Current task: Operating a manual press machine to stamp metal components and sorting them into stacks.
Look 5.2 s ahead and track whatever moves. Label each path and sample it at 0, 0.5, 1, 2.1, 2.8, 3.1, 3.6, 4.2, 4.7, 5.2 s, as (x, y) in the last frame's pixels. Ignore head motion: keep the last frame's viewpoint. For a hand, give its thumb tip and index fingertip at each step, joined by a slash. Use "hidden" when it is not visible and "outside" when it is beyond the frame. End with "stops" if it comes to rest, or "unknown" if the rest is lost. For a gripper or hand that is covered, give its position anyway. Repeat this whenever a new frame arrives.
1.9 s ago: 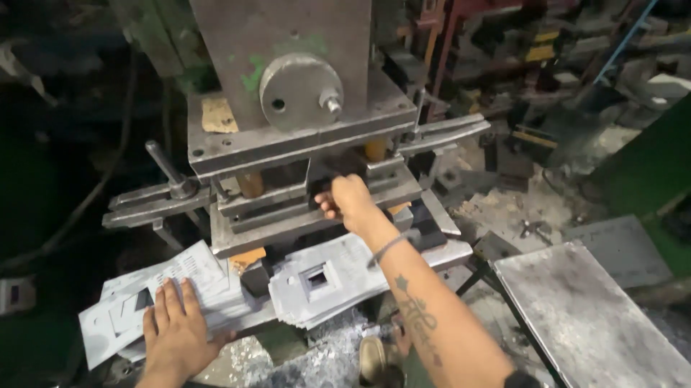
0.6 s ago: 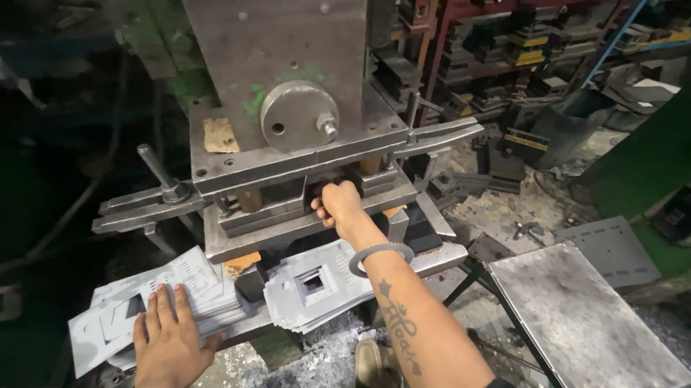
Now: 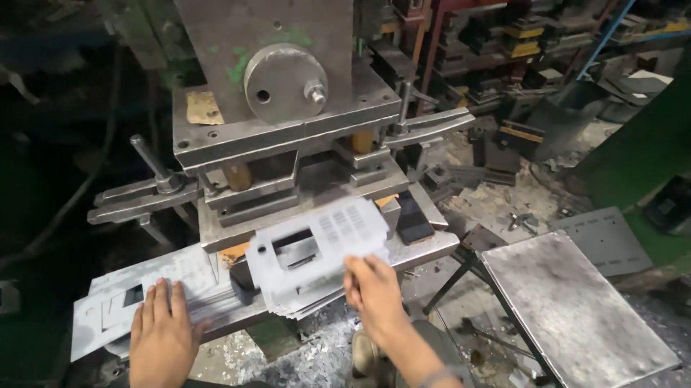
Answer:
slotted metal plate with square window: (318, 248) (330, 269) (330, 269) (330, 269) (330, 269) (330, 269) hidden hidden hidden hidden
slotted metal plate with square window: (146, 299) (220, 288) (314, 204) (327, 173) (329, 174) (327, 187) (330, 270) stops
slotted metal plate with square window: hidden hidden (159, 291) (159, 291) (159, 291) (159, 291) (174, 293) (315, 240) (315, 225) (327, 177)
left hand: (204, 321)/(172, 285) (227, 328)/(247, 289) (230, 320)/(188, 266) (230, 337)/(183, 286) (226, 335)/(185, 285) (206, 328)/(182, 288) (174, 338)/(180, 315) (248, 343)/(196, 279) (236, 338)/(186, 281) (235, 340)/(185, 285)
right hand: (348, 257)/(348, 270) (290, 320)/(282, 314) (363, 197)/(355, 203) (323, 184)/(316, 187) (327, 184)/(316, 182) (328, 199)/(324, 202) (337, 309)/(331, 318) (386, 237)/(372, 241) (344, 212)/(337, 221) (332, 199)/(324, 199)

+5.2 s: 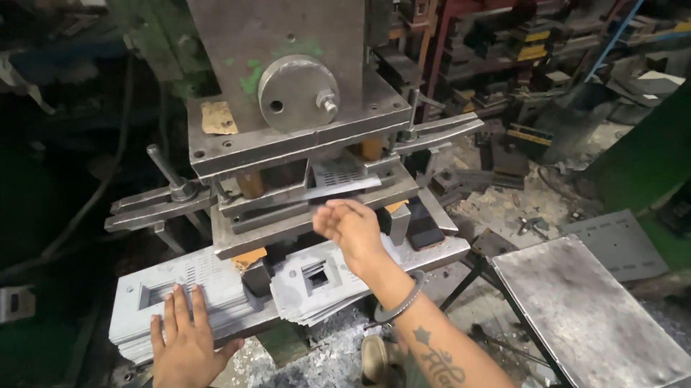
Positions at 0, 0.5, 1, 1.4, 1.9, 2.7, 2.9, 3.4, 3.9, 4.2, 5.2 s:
slotted metal plate with square window: (333, 181) (332, 175) (337, 176) (336, 175) (335, 181) (342, 264) (342, 264) hidden hidden hidden hidden
stack of notched metal plates: (329, 278) (329, 278) (329, 278) (329, 278) (329, 278) (329, 278) (329, 278) (349, 277) (346, 293) (364, 306) (340, 267)
left hand: (241, 344)/(191, 289) (241, 347)/(189, 293) (244, 344)/(193, 292) (244, 341)/(193, 290) (242, 342)/(193, 291) (309, 287)/(300, 268) (354, 256)/(331, 239) (345, 237)/(322, 244) (339, 252)/(314, 265) (344, 301)/(314, 313) (339, 288)/(299, 252)
right hand: (338, 203)/(329, 203) (334, 182)/(327, 187) (330, 188)/(324, 189) (329, 186)/(323, 187) (332, 189)/(325, 188) (372, 312)/(367, 333) (369, 319)/(360, 334) (361, 280)/(346, 283) (366, 269)/(352, 262) (375, 272)/(355, 279) (359, 287)/(357, 245)

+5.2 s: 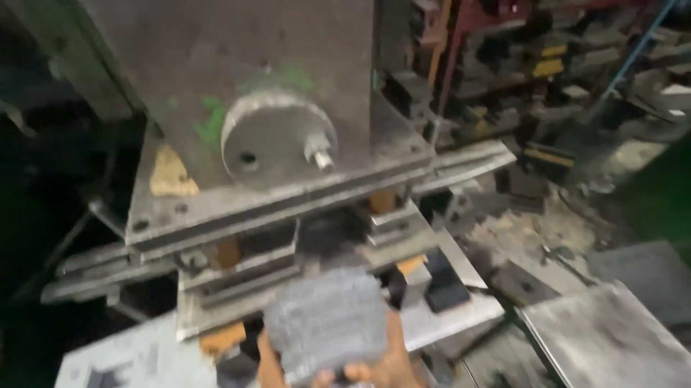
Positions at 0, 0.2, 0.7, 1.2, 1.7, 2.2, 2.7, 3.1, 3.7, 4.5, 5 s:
stack of notched metal plates: (326, 323) (320, 291) (318, 301) (323, 300) (320, 283) (320, 283) (341, 361) (340, 358) (334, 352) (380, 361) (360, 376)
left hand: (326, 354)/(277, 299) (324, 333)/(277, 287) (319, 338)/(270, 283) (327, 346)/(276, 289) (322, 330)/(275, 292) (326, 331)/(297, 293) unknown
right hand: (351, 352)/(348, 288) (342, 338)/(340, 281) (339, 335)/(339, 264) (343, 342)/(346, 266) (348, 324)/(350, 266) (351, 315)/(353, 269) (364, 362)/(368, 348) (342, 312)/(325, 324) (386, 348)/(375, 345) (365, 313)/(373, 338) (382, 349)/(379, 358)

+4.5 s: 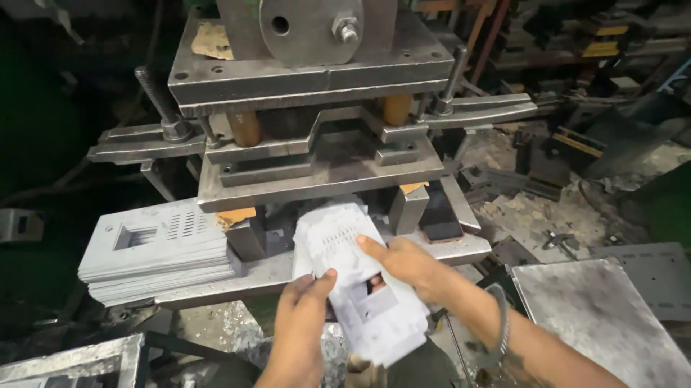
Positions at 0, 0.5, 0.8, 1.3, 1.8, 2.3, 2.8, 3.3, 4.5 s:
stack of notched metal plates: (365, 289) (344, 282) (344, 177) (324, 196) (329, 192) (319, 186) (316, 178) (316, 190) (473, 250)
left hand: (329, 274)/(316, 278) (321, 260)/(314, 250) (322, 199)/(301, 175) (317, 211)/(293, 165) (321, 199)/(303, 165) (314, 195)/(287, 147) (317, 192)/(269, 138) (311, 191)/(295, 158) (499, 233)/(481, 211)
right hand: (359, 242)/(363, 271) (368, 259)/(364, 276) (369, 207)/(360, 189) (351, 205)/(359, 174) (346, 194)/(356, 172) (337, 191)/(353, 147) (327, 188)/(352, 129) (331, 195)/(334, 153) (481, 264)/(464, 256)

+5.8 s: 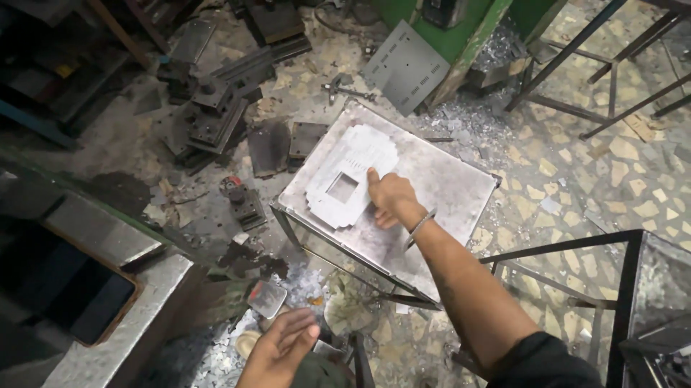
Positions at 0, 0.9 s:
stack of notched metal plates: (351, 177) (378, 190)
left hand: (313, 332)/(310, 314) (309, 356)/(305, 336)
right hand: (373, 166)/(378, 199) (382, 234)/(375, 218)

